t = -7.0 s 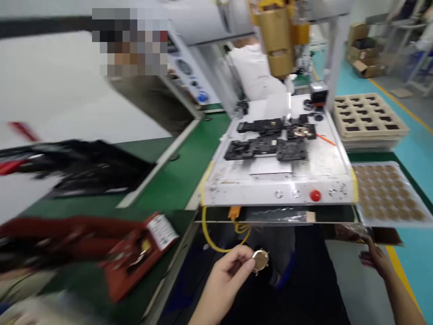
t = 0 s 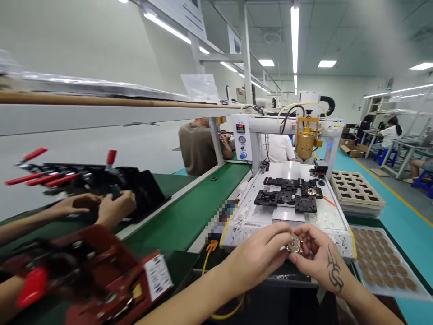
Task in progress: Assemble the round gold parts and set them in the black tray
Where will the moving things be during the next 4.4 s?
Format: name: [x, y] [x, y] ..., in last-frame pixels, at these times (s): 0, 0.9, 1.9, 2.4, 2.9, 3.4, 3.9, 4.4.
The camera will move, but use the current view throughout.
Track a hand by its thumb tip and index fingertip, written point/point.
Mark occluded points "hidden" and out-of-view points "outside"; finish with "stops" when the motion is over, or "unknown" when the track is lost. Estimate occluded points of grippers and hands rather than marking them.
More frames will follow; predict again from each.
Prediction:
round gold watch case: [312, 191] [313, 188] [277, 200] [277, 271] [275, 306] [284, 296] [284, 295] [285, 284]
round gold watch case: [294, 244] [344, 197] [311, 190] [304, 182] stops
left hand: [285, 252]/[294, 245] [318, 190]/[315, 187] [279, 209]/[282, 202] [277, 283]/[284, 267] outside/[281, 308] [288, 310]/[295, 289] [284, 314]/[293, 293] [284, 301]/[292, 284]
right hand: [290, 256]/[291, 236] [340, 201]/[341, 196] [306, 190]/[309, 191] [342, 239]/[348, 236] [310, 286]/[302, 281] [312, 281]/[303, 273] [296, 285]/[289, 277] [307, 305]/[299, 306]

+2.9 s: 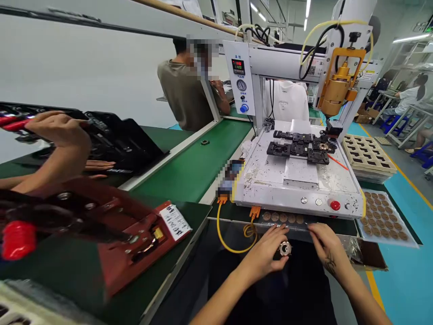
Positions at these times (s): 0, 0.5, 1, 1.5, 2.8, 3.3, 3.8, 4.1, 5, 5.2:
round gold watch case: [285, 248] [292, 241] [292, 240] [293, 233] [277, 246] [261, 253] [251, 261] [257, 257] [260, 254] [260, 255]
brown round disc: hidden hidden hidden hidden [301, 235] [299, 239] [297, 243] [289, 240] [292, 246] [285, 250]
left hand: [281, 259]/[288, 248] [293, 249]/[299, 235] [290, 251]/[298, 238] [290, 243]/[297, 232] [287, 258]/[280, 237] [258, 245]/[269, 237] [252, 250]/[267, 238] [257, 251]/[270, 237] [264, 250]/[274, 238] [264, 251]/[275, 238]
right hand: [314, 235]/[307, 231] [316, 231]/[308, 225] [300, 233]/[294, 226] [310, 246]/[304, 247] [301, 234]/[300, 234] unknown

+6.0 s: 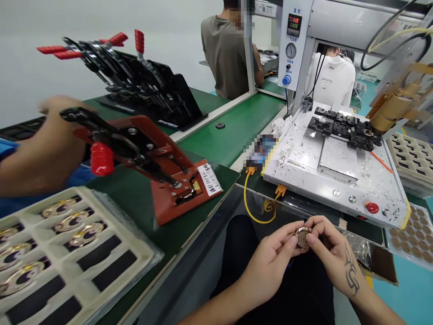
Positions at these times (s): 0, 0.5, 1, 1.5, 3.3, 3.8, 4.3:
round gold watch case: [186, 192] [186, 192] [186, 192] [186, 192] [181, 192] [90, 232] outside
round gold watch case: [302, 237] [297, 235] [293, 226] [290, 228] [214, 178] [198, 186] [178, 197]
brown round disc: [303, 237] [297, 232] [292, 228] [289, 230] [206, 180] hidden hidden
left hand: [303, 236]/[310, 223] [299, 241]/[301, 215] [295, 235]/[296, 233] [291, 234]/[293, 234] [188, 188]/[183, 189] [76, 250]/[93, 230] outside
right hand: [308, 232]/[312, 244] [302, 239]/[295, 233] [295, 226]/[294, 226] [291, 235]/[289, 215] [197, 189]/[200, 183] unknown

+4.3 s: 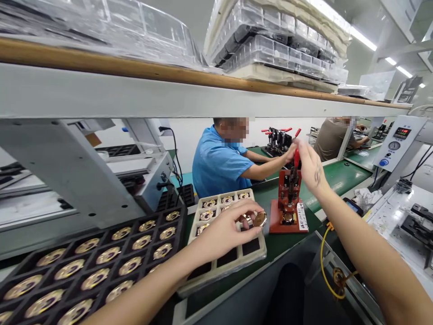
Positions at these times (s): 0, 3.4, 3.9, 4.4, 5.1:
round gold watch case: hidden [247, 215] [398, 270] outside hidden
red-handled toggle press lever: [297, 155] [295, 187] stops
left hand: [260, 227]/[265, 217] [254, 212]/[251, 207] [389, 268]/[396, 275] outside outside

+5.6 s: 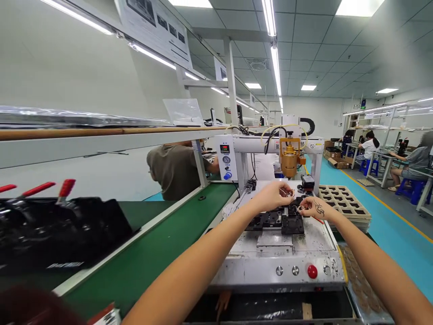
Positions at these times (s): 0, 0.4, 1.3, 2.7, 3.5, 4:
round gold watch case: [286, 191] [260, 223] outside outside outside outside
round gold watch case: [302, 208] [294, 208] [270, 214] stops
left hand: [293, 200]/[292, 196] [266, 232]/[268, 222] outside/[251, 318] outside outside outside
right hand: [298, 209]/[300, 208] [297, 210]/[298, 209] [334, 267]/[337, 261] [338, 280]/[341, 272] [281, 321]/[271, 315] outside

